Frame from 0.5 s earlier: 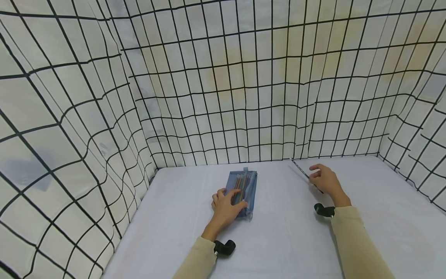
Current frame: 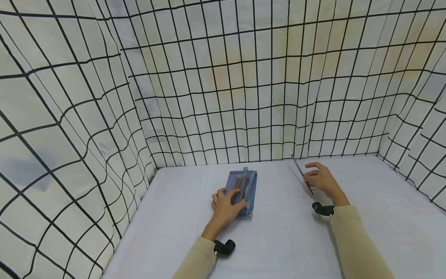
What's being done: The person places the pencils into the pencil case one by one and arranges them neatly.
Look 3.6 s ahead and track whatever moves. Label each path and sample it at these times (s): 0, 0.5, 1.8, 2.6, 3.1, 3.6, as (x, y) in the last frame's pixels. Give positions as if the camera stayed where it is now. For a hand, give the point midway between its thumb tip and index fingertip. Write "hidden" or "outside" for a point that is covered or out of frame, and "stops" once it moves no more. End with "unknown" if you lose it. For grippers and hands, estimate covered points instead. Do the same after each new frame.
black pencil: (302, 174) (301, 176) (285, 182) (275, 188) (269, 194) hidden
right hand: (295, 171) (292, 172) (275, 178) (265, 185) (259, 191) unknown

